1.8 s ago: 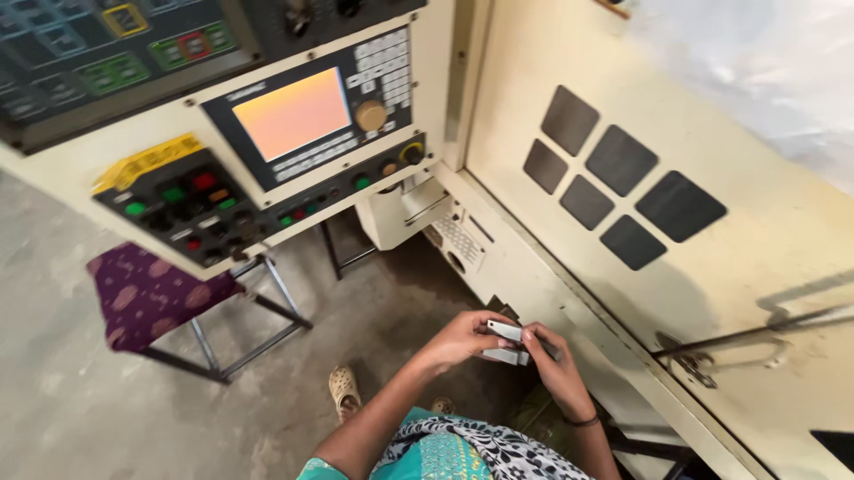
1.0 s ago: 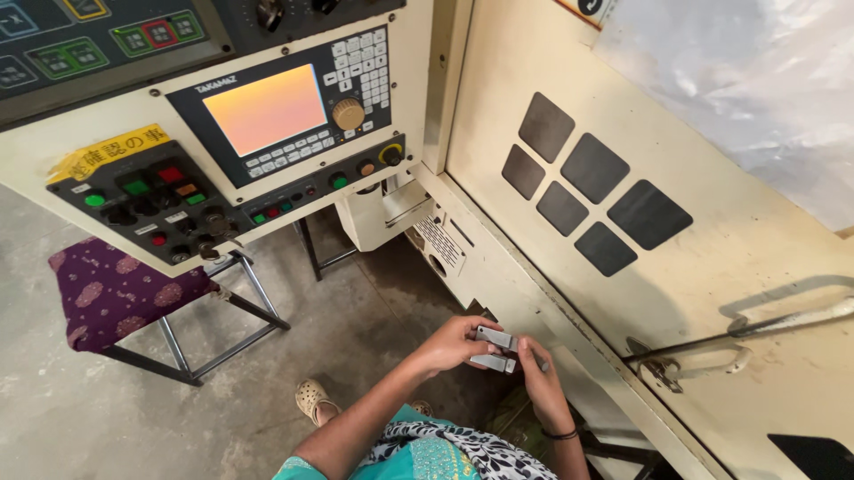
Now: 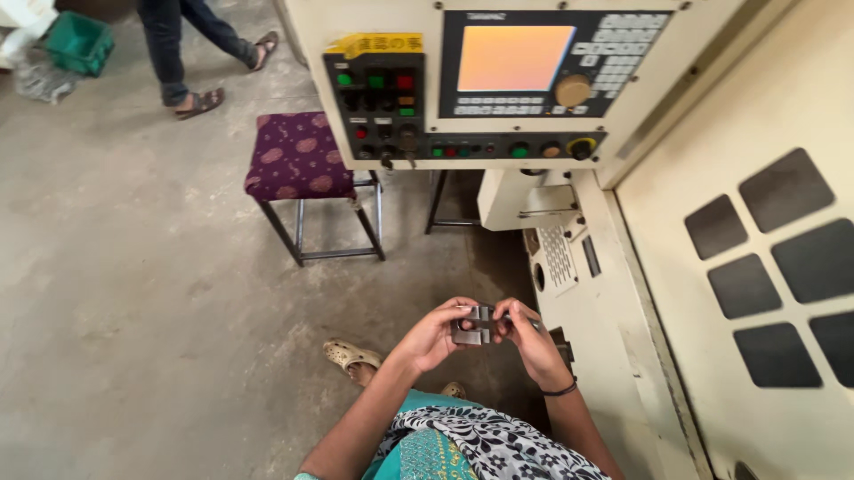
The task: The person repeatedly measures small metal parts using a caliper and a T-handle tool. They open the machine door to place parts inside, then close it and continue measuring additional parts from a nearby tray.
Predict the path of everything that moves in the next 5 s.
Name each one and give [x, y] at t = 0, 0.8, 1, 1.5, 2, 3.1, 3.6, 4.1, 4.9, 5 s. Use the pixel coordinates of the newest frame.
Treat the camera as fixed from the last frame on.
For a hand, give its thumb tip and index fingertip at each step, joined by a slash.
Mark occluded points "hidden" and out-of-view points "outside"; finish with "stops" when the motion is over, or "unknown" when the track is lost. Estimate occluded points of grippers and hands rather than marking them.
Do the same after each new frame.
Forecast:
flat steel snap gauge: [472, 325] [510, 327] [486, 312] [471, 306] [541, 335] [537, 264] [563, 296] [606, 354] outside outside
dark steel rod: [514, 319] [546, 319] [531, 311] [524, 305] [598, 377] [584, 317] [618, 351] [666, 416] outside outside
cream sliding door with paper sheet: [801, 260] [801, 260] [801, 260] [801, 260] [801, 260] [801, 260] [801, 260] [801, 260] [801, 260] outside
left hand: [465, 310]/[475, 305] [515, 325]/[521, 315] [492, 312]/[498, 299] [494, 301]/[482, 295] [562, 326]/[573, 340] [559, 249]/[548, 273] [589, 298]/[582, 307] [631, 366]/[644, 354] outside outside
right hand: [516, 303]/[499, 321] [571, 318]/[546, 327] [546, 301]/[523, 314] [545, 301]/[523, 314] [622, 379]/[590, 376] [606, 326]/[578, 317] [644, 365]/[613, 351] [695, 432]/[659, 418] outside outside

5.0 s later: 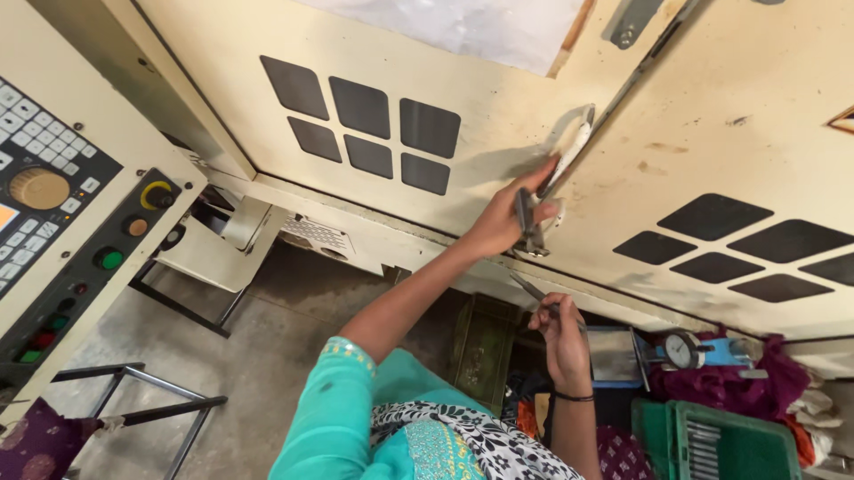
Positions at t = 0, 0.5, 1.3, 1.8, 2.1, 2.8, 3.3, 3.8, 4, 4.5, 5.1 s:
flat steel snap gauge: [527, 219] [549, 200] [408, 161] [291, 135] [255, 131] [234, 131] [237, 133] stops
dark steel rod: [544, 300] [525, 296] [457, 258] [431, 108] [401, 57] [433, 55] [412, 54] [397, 51] [409, 54] [390, 51] [401, 52]
shiny machined steel rod: hidden hidden hidden [385, 42] [388, 43] [431, 81] [413, 80] [398, 72] [403, 78] [393, 77] [409, 88]
cream sliding door with paper sheet: [398, 96] [398, 101] [286, 68] [220, 49] [199, 20] [164, 1] stops
cream sliding door with warning label: [747, 193] [747, 193] [651, 177] [522, 166] [479, 158] [483, 182] stops
left hand: [555, 208]/[553, 155] [577, 191]/[571, 187] [432, 148]/[422, 145] [307, 115]/[296, 114] [270, 111]/[257, 107] [247, 108]/[235, 103] [251, 111]/[236, 106] [251, 114]/[239, 108] [252, 114]/[238, 109] stops
right hand: [571, 298]/[545, 305] [548, 292]/[526, 301] [479, 250]/[460, 262] [430, 82]/[425, 91] [405, 23]/[396, 39] [464, 37]/[447, 47] [448, 43]/[422, 40] [428, 25]/[400, 39] [438, 38]/[406, 37] [421, 28]/[395, 49] [405, 63]/[416, 50]

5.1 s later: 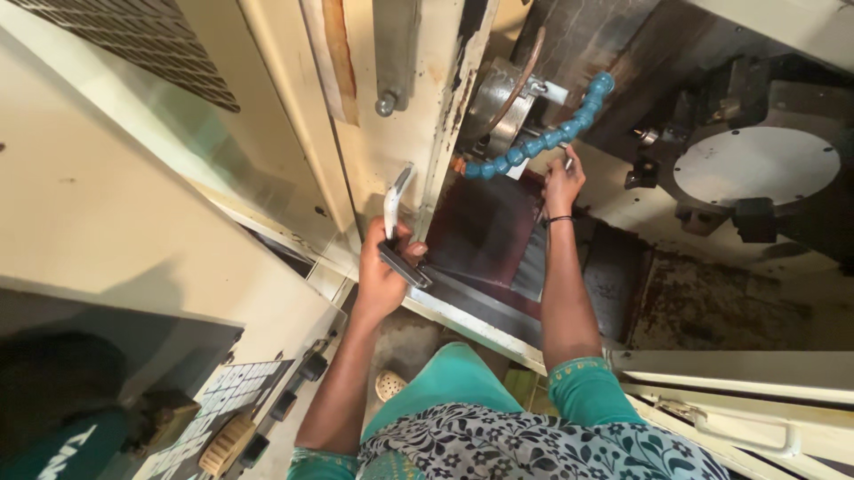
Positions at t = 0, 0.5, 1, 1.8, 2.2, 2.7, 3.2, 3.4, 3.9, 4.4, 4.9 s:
flat steel snap gauge: [404, 265] [405, 267] [461, 298] outside [377, 464] [748, 452] [780, 474] outside [771, 468] [569, 447] outside
shiny machined steel rod: [558, 184] [550, 190] [571, 219] [321, 433] [411, 375] [572, 425] [704, 466] outside [689, 464] [613, 471] outside
cream sliding door with paper sheet: [380, 149] [380, 149] [438, 207] outside outside [750, 436] [784, 430] [800, 445] [715, 366] outside outside
cream sliding door with warning label: [774, 433] [774, 433] outside outside outside outside outside outside outside stops
left hand: [422, 245]/[404, 234] [421, 246]/[402, 233] [486, 273]/[463, 235] outside [375, 438]/[352, 412] [779, 437]/[772, 371] [816, 468]/[811, 401] [835, 471]/[829, 408] [763, 457]/[810, 419] [560, 444]/[561, 420] outside
right hand: [555, 153]/[566, 136] [550, 153]/[566, 136] [559, 208]/[563, 199] [316, 425]/[271, 418] [399, 373]/[375, 347] [615, 397]/[618, 378] [684, 459]/[692, 453] outside/[718, 473] [669, 449]/[665, 448] [593, 475]/[585, 454] outside

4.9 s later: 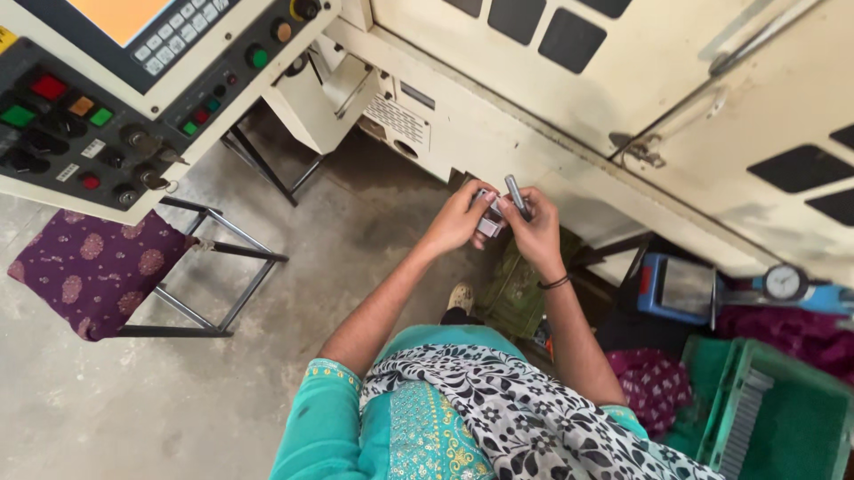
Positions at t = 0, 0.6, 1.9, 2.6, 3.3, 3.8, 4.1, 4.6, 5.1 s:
flat steel snap gauge: [490, 215] [468, 283] [456, 296] [452, 276] [455, 281] [455, 279] [456, 281] [448, 274] [403, 276]
shiny machined steel rod: [516, 196] [481, 288] [451, 303] [467, 298] [448, 312] [448, 308] [443, 307] [436, 302] [400, 306]
left hand: [489, 197]/[492, 199] [457, 249]/[468, 279] [447, 266]/[460, 293] [436, 258]/[453, 269] [437, 262]/[456, 271] [439, 260]/[455, 269] [441, 259]/[456, 272] [432, 257]/[450, 266] [384, 261]/[403, 270]
right hand: [504, 202]/[508, 201] [478, 297]/[484, 279] [455, 307]/[463, 307] [461, 308]/[471, 304] [459, 321]/[468, 319] [455, 318]/[473, 324] [451, 317]/[451, 312] [444, 311]/[441, 297] [397, 325]/[405, 312]

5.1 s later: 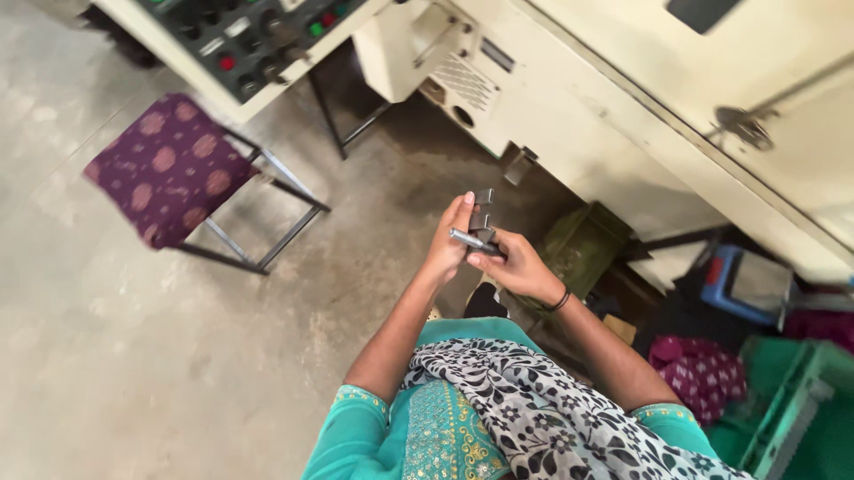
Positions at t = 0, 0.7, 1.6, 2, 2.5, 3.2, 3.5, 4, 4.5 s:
flat steel snap gauge: [480, 216] [436, 193] [593, 189] [614, 147] [618, 90] [654, 60] [657, 67] [645, 107] [585, 143]
shiny machined steel rod: [476, 243] [437, 221] [574, 214] [614, 166] [701, 66] [700, 16] [684, 40] [648, 97] [622, 163]
left hand: [465, 198]/[480, 211] [417, 175]/[432, 184] [594, 163]/[594, 184] [613, 119]/[615, 136] [611, 62]/[620, 80] [658, 10]/[664, 43] [663, 20]/[665, 55] [653, 57]/[648, 94] [586, 110]/[590, 131]
right hand: [473, 260]/[480, 251] [435, 239]/[464, 239] [563, 220]/[580, 240] [604, 173]/[617, 182] [698, 79]/[712, 60] [720, 22]/[717, 17] [699, 48]/[697, 42] [663, 105]/[671, 113] [597, 157]/[618, 176]

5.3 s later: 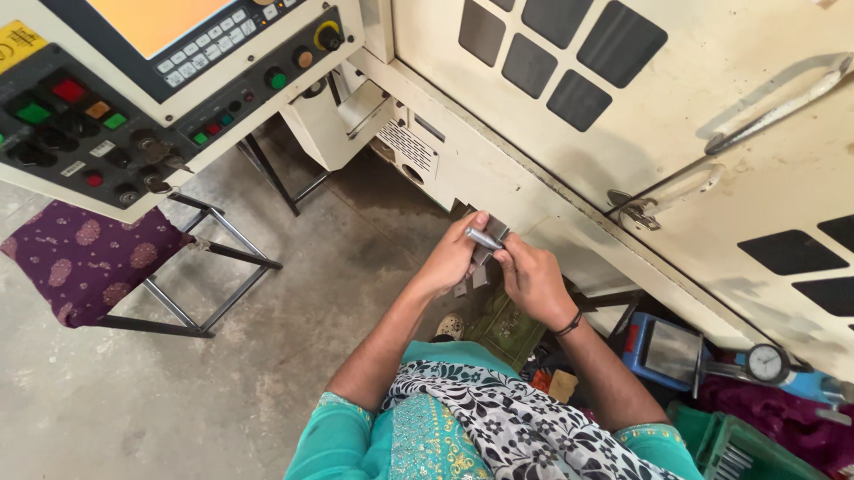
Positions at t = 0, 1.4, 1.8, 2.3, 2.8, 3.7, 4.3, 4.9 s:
flat steel snap gauge: [482, 253] [385, 239] [375, 240] [370, 237] [380, 243] [410, 240] [585, 323] [607, 344]
shiny machined steel rod: [486, 240] [379, 222] [376, 227] [377, 226] [396, 233] [439, 231] [639, 378] [660, 430]
left hand: [482, 214]/[494, 235] [367, 209]/[388, 224] [352, 208]/[370, 227] [347, 203]/[366, 222] [369, 207]/[381, 228] [398, 209]/[412, 218] [591, 322]/[589, 315] [617, 342]/[615, 336]
right hand: [497, 251]/[499, 244] [387, 226]/[390, 223] [384, 233]/[392, 233] [375, 237]/[391, 236] [386, 246]/[409, 251] [432, 237]/[438, 233] [622, 375]/[637, 380] [648, 444]/[653, 442]

